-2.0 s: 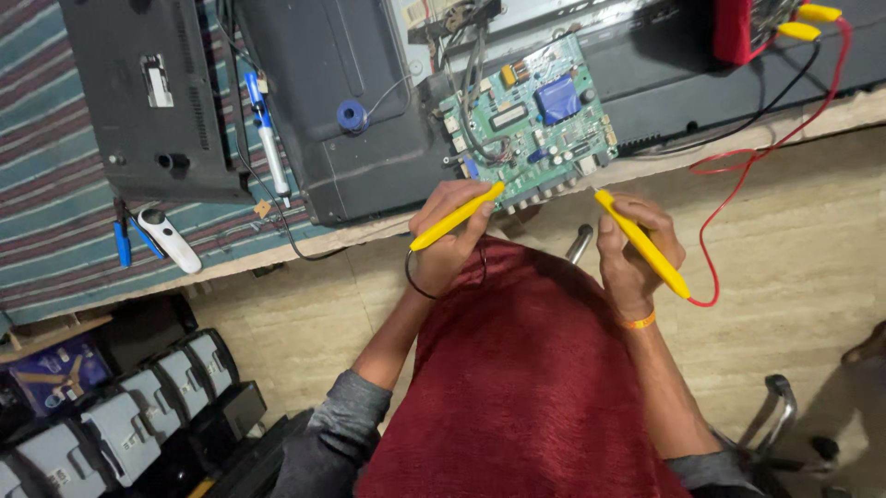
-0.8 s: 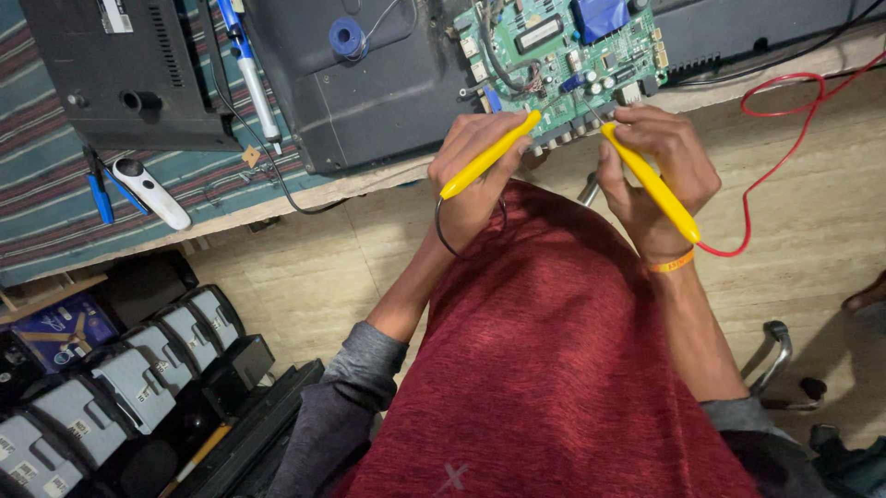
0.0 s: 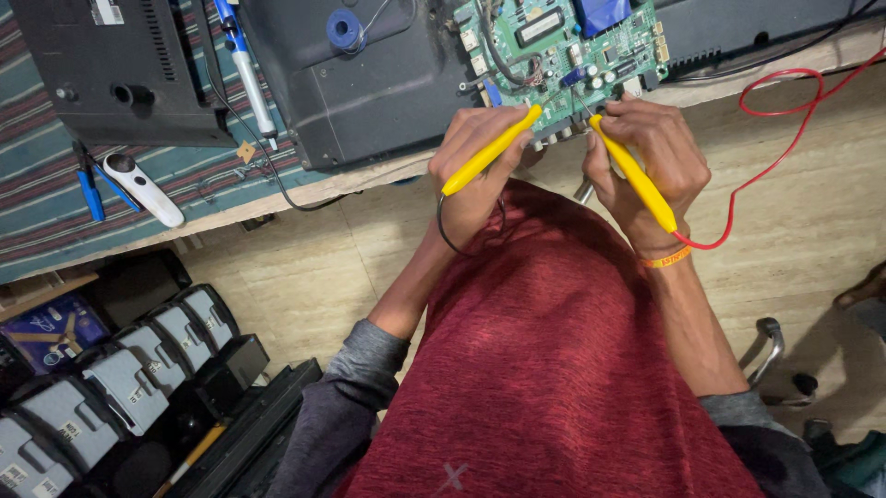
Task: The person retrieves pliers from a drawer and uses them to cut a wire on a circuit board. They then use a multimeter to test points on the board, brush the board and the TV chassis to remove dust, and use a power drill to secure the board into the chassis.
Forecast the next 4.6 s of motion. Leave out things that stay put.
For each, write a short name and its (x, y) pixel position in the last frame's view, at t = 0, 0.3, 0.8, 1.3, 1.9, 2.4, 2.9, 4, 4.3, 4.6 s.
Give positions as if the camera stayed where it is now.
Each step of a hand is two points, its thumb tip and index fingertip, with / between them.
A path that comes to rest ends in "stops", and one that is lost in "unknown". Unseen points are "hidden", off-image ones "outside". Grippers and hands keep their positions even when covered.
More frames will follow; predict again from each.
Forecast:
yellow probe with red lead: (634, 174) (636, 173) (641, 172) (649, 163) (654, 161) (657, 156) (661, 156) stops
right hand: (594, 131)/(609, 124) (595, 131)/(609, 123) (598, 128)/(612, 128) (597, 122)/(615, 126) (599, 121)/(620, 125) (606, 123)/(623, 120) (610, 123)/(628, 124) stops

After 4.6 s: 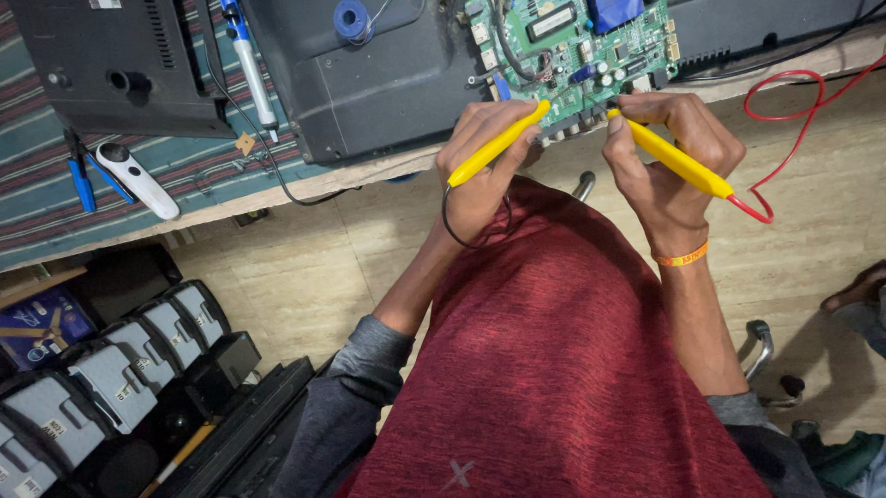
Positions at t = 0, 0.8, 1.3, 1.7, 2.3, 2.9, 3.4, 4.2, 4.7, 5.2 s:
yellow probe with black lead: (498, 144) (497, 161) (573, 211) (548, 185) (398, 260) (145, 371) (46, 259) (43, 212) (19, 209) (19, 209)
yellow probe with red lead: (671, 154) (695, 181) (693, 218) (619, 234) (428, 298) (148, 426) outside outside outside outside
red multimeter: hidden outside outside outside outside (78, 372) outside outside stops
wooden drawer with grey front: hidden hidden hidden hidden hidden (370, 287) (370, 287) (370, 287) (506, 197) (543, 289)
left hand: (534, 130)/(528, 106) (534, 140)/(528, 120) (627, 210)/(639, 176) (606, 175)/(639, 187) (411, 254)/(458, 245) (101, 424)/(88, 330) outside outside (180, 222)/(178, 205) (400, 247)/(381, 207)
right hand: (622, 120)/(639, 122) (646, 140)/(658, 131) (667, 226)/(697, 191) outside outside (127, 435)/(60, 361) (175, 381)/(153, 332) (460, 247)/(477, 219) (510, 172)/(516, 154) (503, 209)/(521, 190)

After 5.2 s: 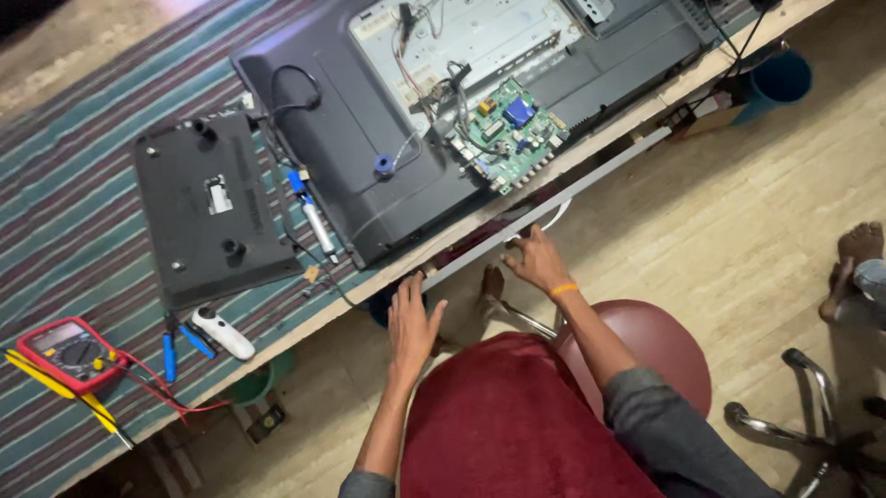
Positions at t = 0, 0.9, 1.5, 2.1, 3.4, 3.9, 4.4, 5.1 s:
wooden drawer with grey front: (547, 205) (587, 197) (561, 181) (550, 128) hidden hidden hidden hidden
paintbrush with red handle: hidden hidden (618, 158) outside outside outside outside outside
left hand: (442, 303)/(418, 275) (498, 344)/(481, 324) (490, 325)/(474, 309) (448, 279)/(422, 273) (340, 251)/(321, 250) (340, 176)/(324, 172) (359, 169)/(344, 163) (453, 35)/(440, 25)
right hand: (505, 261)/(511, 244) (597, 189)/(602, 161) (616, 151)/(627, 147) outside outside outside (435, 4)/outside outside

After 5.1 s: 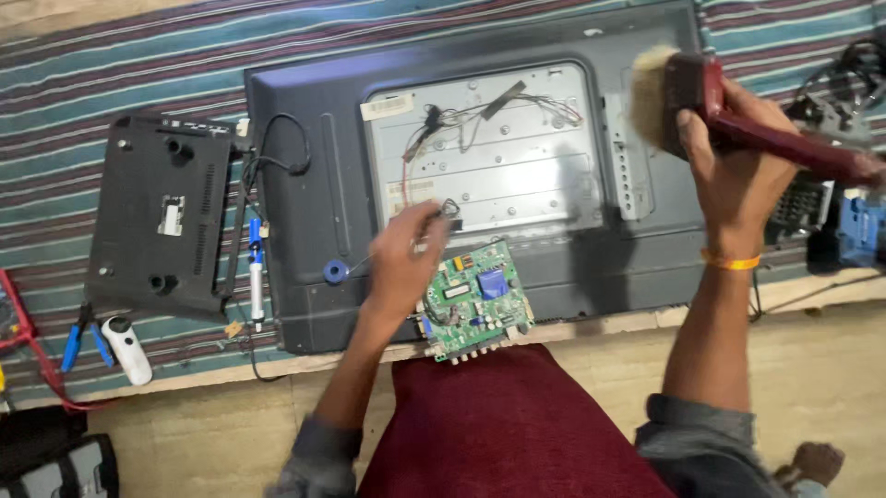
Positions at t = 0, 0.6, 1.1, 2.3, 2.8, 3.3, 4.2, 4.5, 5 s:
paintbrush with red handle: (720, 118) (725, 312) (727, 86) (519, 173) (574, 157) (614, 251) (597, 281) (612, 289) (627, 291)
perforated metal bracket: (627, 159) (663, 149) (557, 21) (266, 140) (219, 180) (388, 296) (163, 255) (179, 252) (179, 252)
green circuit board: (473, 302) (473, 302) (473, 302) (473, 302) (473, 302) (473, 302) (473, 302) (450, 297) (453, 282)
left hand: (441, 228)/(434, 208) (645, 111)/(664, 100) (519, 42)/(513, 29) (257, 203)/(262, 190) (206, 229)/(216, 226) (332, 292)/(330, 294) (154, 293)/(126, 294) (423, 377)/(419, 336) (393, 302)/(388, 293)
right hand: (689, 130)/(719, 105) (711, 294)/(740, 283) (648, 125)/(667, 99) (492, 192)/(496, 169) (587, 167)/(595, 145) (603, 261)/(612, 240) (582, 299)/(599, 291) (586, 294)/(602, 285) (607, 295)/(619, 283)

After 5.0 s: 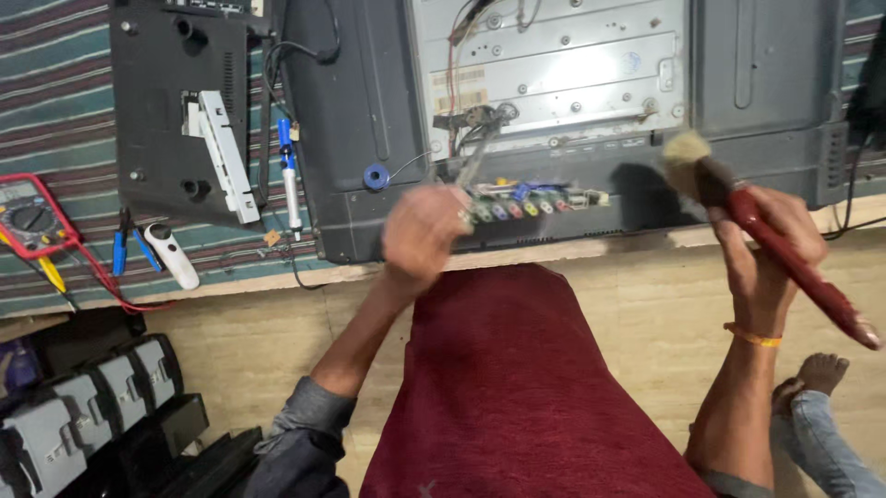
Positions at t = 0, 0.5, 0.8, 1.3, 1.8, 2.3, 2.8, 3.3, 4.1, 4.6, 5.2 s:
paintbrush with red handle: (748, 214) (571, 175) (566, 200) (810, 52) outside outside (459, 43) outside outside (376, 60) (400, 28)
green circuit board: (533, 198) (422, 91) (431, 103) (482, 177) (495, 207) (497, 195) (492, 204) (494, 214) (493, 222) (513, 230) (515, 235)
left hand: (466, 219)/(460, 208) (329, 80)/(332, 77) (340, 82)/(344, 77) (413, 151)/(417, 153) (427, 186)/(433, 183) (432, 174)/(433, 154) (437, 174)/(445, 160) (435, 187)/(449, 163) (428, 189)/(442, 168) (443, 208)/(452, 206) (449, 220)/(460, 214)
right hand: (717, 219)/(739, 204) (592, 171)/(572, 146) (619, 166)/(610, 146) (766, 81)/(782, 66) outside outside outside outside outside (373, 71)/(392, 57) (402, 82)/(386, 65)

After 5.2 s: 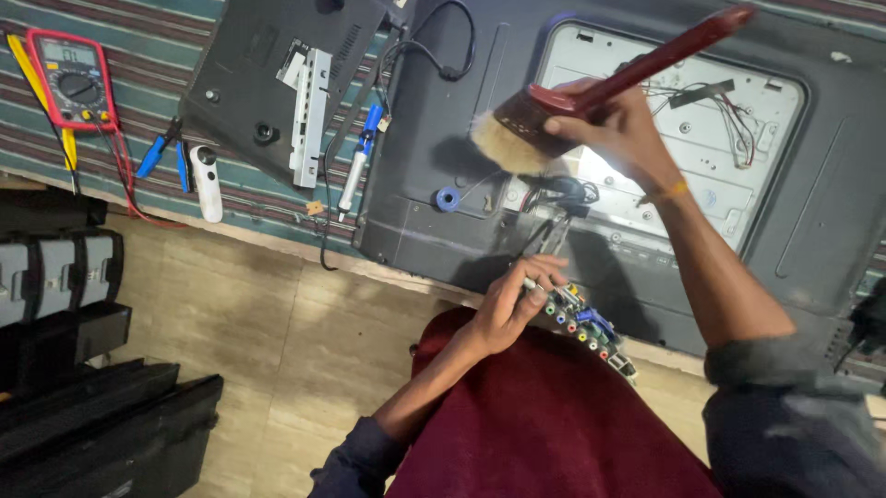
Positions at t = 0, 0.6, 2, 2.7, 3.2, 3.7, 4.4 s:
paintbrush with red handle: (570, 104) (596, 121) outside (688, 196) (671, 166) (833, 218) (879, 285)
green circuit board: (581, 325) (583, 326) (601, 331) (599, 333) (592, 328) (595, 343) (614, 317)
left hand: (544, 296)/(547, 289) (544, 300)/(549, 287) (563, 306)/(572, 281) (560, 301)/(567, 275) (552, 301)/(557, 275) (556, 310)/(560, 280) (564, 281)/(569, 263)
right hand: (547, 149)/(538, 127) (543, 132)/(574, 127) (670, 8)/outside (784, 188)/(801, 188) (648, 178)/(660, 146) (780, 220)/(802, 190) (850, 283)/(871, 271)

